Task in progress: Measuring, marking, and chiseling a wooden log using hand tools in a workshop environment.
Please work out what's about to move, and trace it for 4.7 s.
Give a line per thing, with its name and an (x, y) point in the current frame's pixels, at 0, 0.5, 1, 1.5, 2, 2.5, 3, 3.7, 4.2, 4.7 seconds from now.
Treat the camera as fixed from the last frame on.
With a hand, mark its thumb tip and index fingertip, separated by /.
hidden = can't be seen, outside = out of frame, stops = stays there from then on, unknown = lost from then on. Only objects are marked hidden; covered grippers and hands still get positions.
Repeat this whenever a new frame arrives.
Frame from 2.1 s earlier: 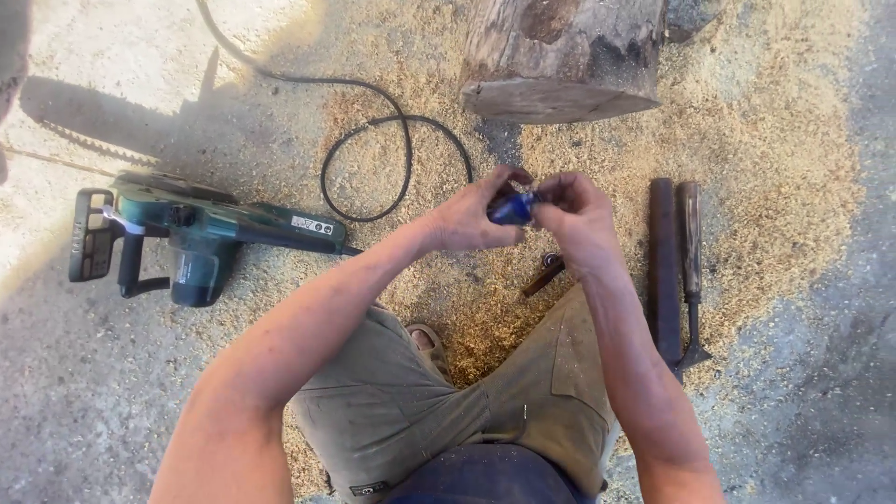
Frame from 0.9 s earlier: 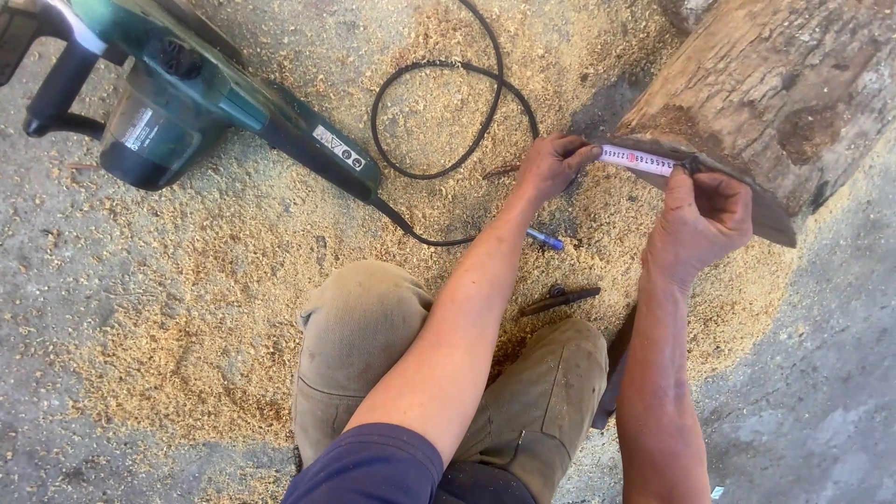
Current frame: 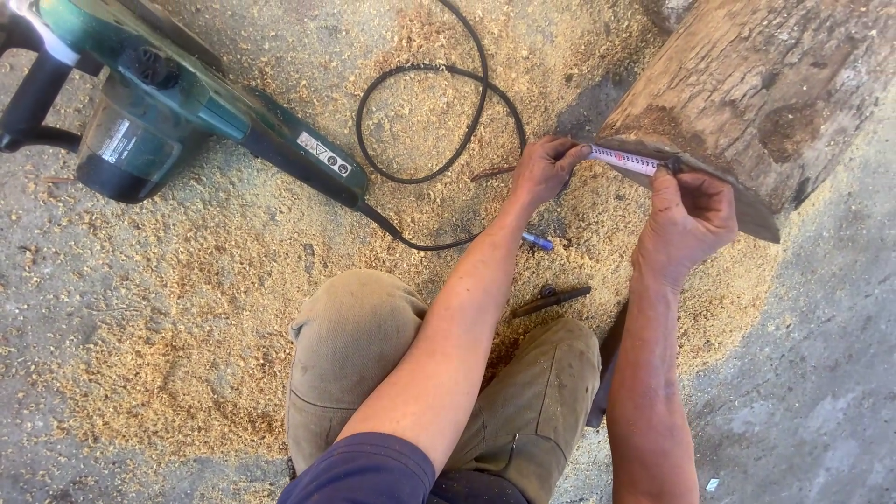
blue and black tape measure: (570, 168) (607, 158) (653, 221) (662, 211) (670, 209) (677, 208) (686, 300) outside outside (590, 459)
left hand: (586, 151)/(580, 151) (592, 139)/(586, 139) (621, 180)/(614, 183) (628, 179)/(622, 183) (645, 175)/(635, 179) (650, 172)/(639, 177) (672, 270)/(659, 259) (671, 482)/(638, 444) (603, 464)/(579, 438) (485, 397)/(493, 375)
right hand: (668, 170)/(689, 174) (656, 145)/(671, 146) (723, 190)/(740, 202) (725, 183)/(746, 194) (739, 186)/(760, 201) (744, 188)/(764, 203) (774, 285)/(791, 292) (578, 399)/(576, 381) (572, 369)/(573, 343) (582, 354)/(582, 335)

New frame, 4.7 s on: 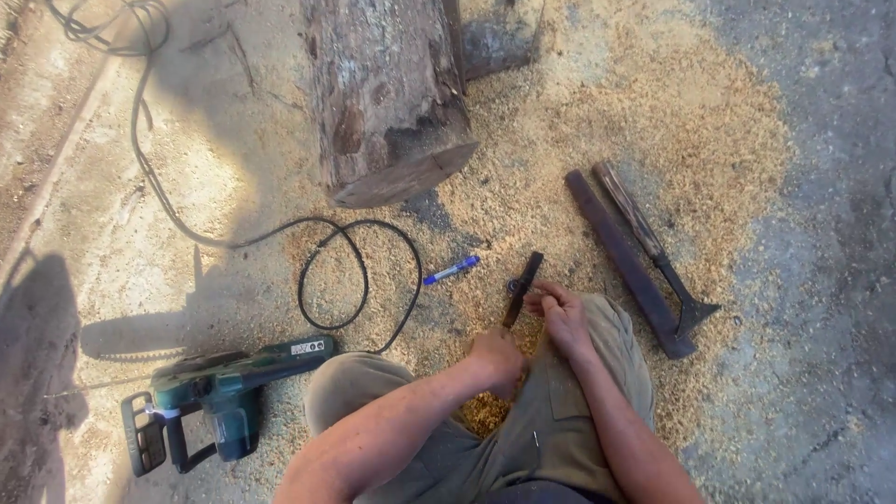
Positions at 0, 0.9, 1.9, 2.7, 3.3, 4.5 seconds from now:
blue and black tape measure: (514, 375) (458, 340) stops
dark wooden mallet bar: (627, 263) (627, 263) (604, 242) (562, 203) outside (363, 434)
wide-bladed chisel with wooden handle: (650, 245) (650, 245) (641, 236) (622, 83) (597, 43) (665, 148)
left hand: (504, 388)/(509, 366) (545, 363)/(557, 347) (535, 368)/(537, 359) (545, 257)/(510, 182) outside/(174, 486) (394, 480)/(398, 423)
right hand: (547, 295)/(534, 283) (593, 272)/(617, 254) (604, 268)/(626, 256) (538, 220)/(564, 160) (539, 97)/(570, 23) (655, 96)/(679, 80)

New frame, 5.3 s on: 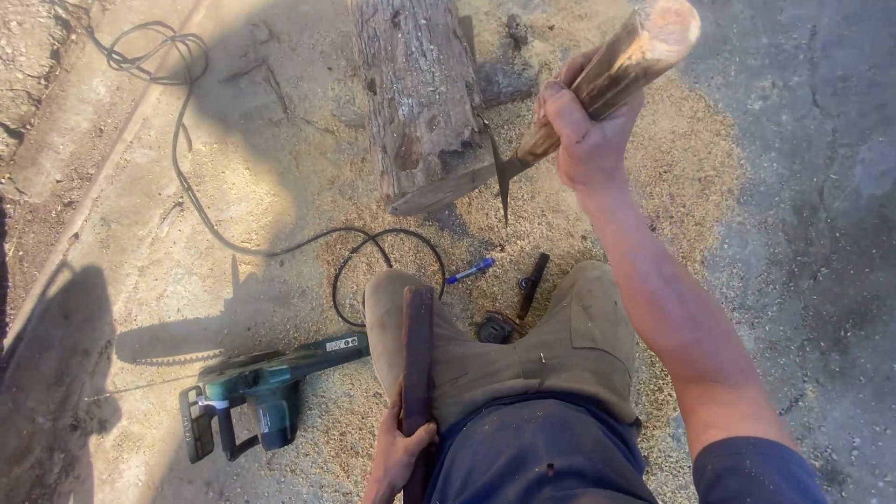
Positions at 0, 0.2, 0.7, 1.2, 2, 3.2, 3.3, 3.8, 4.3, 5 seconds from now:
dark wooden mallet bar: (417, 385) (415, 388) (420, 391) (422, 394) (307, 102) (402, 73) (447, 53) (542, 69) (520, 170) (513, 200)
wide-bladed chisel with wooden handle: (574, 112) (542, 89) (521, 85) (508, 74) hidden hidden hidden hidden hidden (550, 100)
left hand: (431, 431)/(411, 378) (432, 433)/(409, 381) (436, 434)/(410, 381) (437, 438)/(411, 384) (401, 234)/(105, 152) (462, 149)/(301, 13) (490, 116)/outside (526, 94)/outside (570, 163)/(594, 118) (515, 188)/(566, 165)
right hand: (550, 90)/(565, 79) (517, 71)/(522, 68) (497, 65)/(502, 65) (480, 54)/(491, 52) (441, 89)/(449, 74) (473, 119)/(495, 69) (489, 98)/outside (358, 127)/(417, 38) (394, 132)/(427, 92) (433, 149)/(454, 103)

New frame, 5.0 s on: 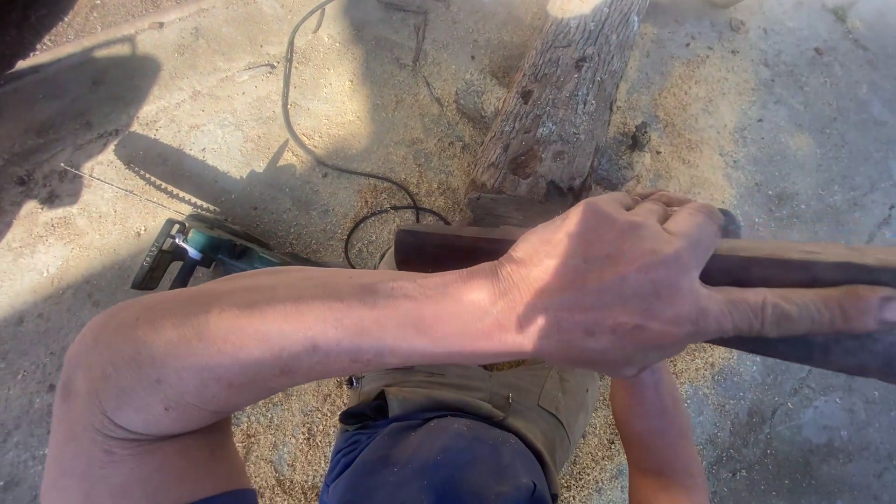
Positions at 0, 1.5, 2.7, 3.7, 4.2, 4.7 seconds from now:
dark wooden mallet bar: (728, 287) (815, 309) (519, 305) (547, 299) stops
wide-bladed chisel with wooden handle: (725, 224) (577, 209) (678, 260) (661, 356) stops
left hand: (722, 278)/(834, 295) (836, 390)/outside (513, 360)/(508, 283) (547, 312)/(549, 281) (463, 329)/(454, 284) (451, 322)/(423, 281)
right hand: (588, 192)/(646, 173) (634, 210)/(714, 101) (642, 234)/(661, 246) (622, 349)/(619, 339) (602, 389)/(612, 376) (561, 474)/(582, 399)

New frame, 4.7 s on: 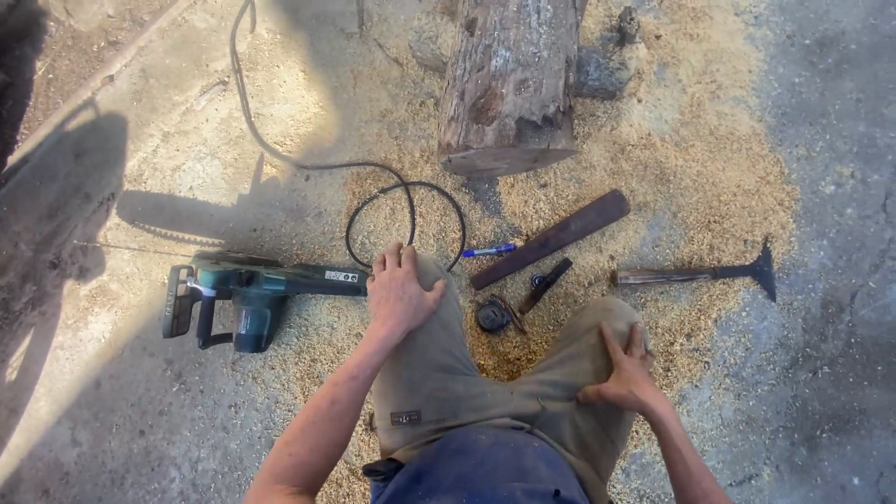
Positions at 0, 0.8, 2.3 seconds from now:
left hand: (441, 283)/(406, 246) (454, 434)/(402, 410) unknown
right hand: (584, 401)/(603, 324) outside/(605, 455) unknown

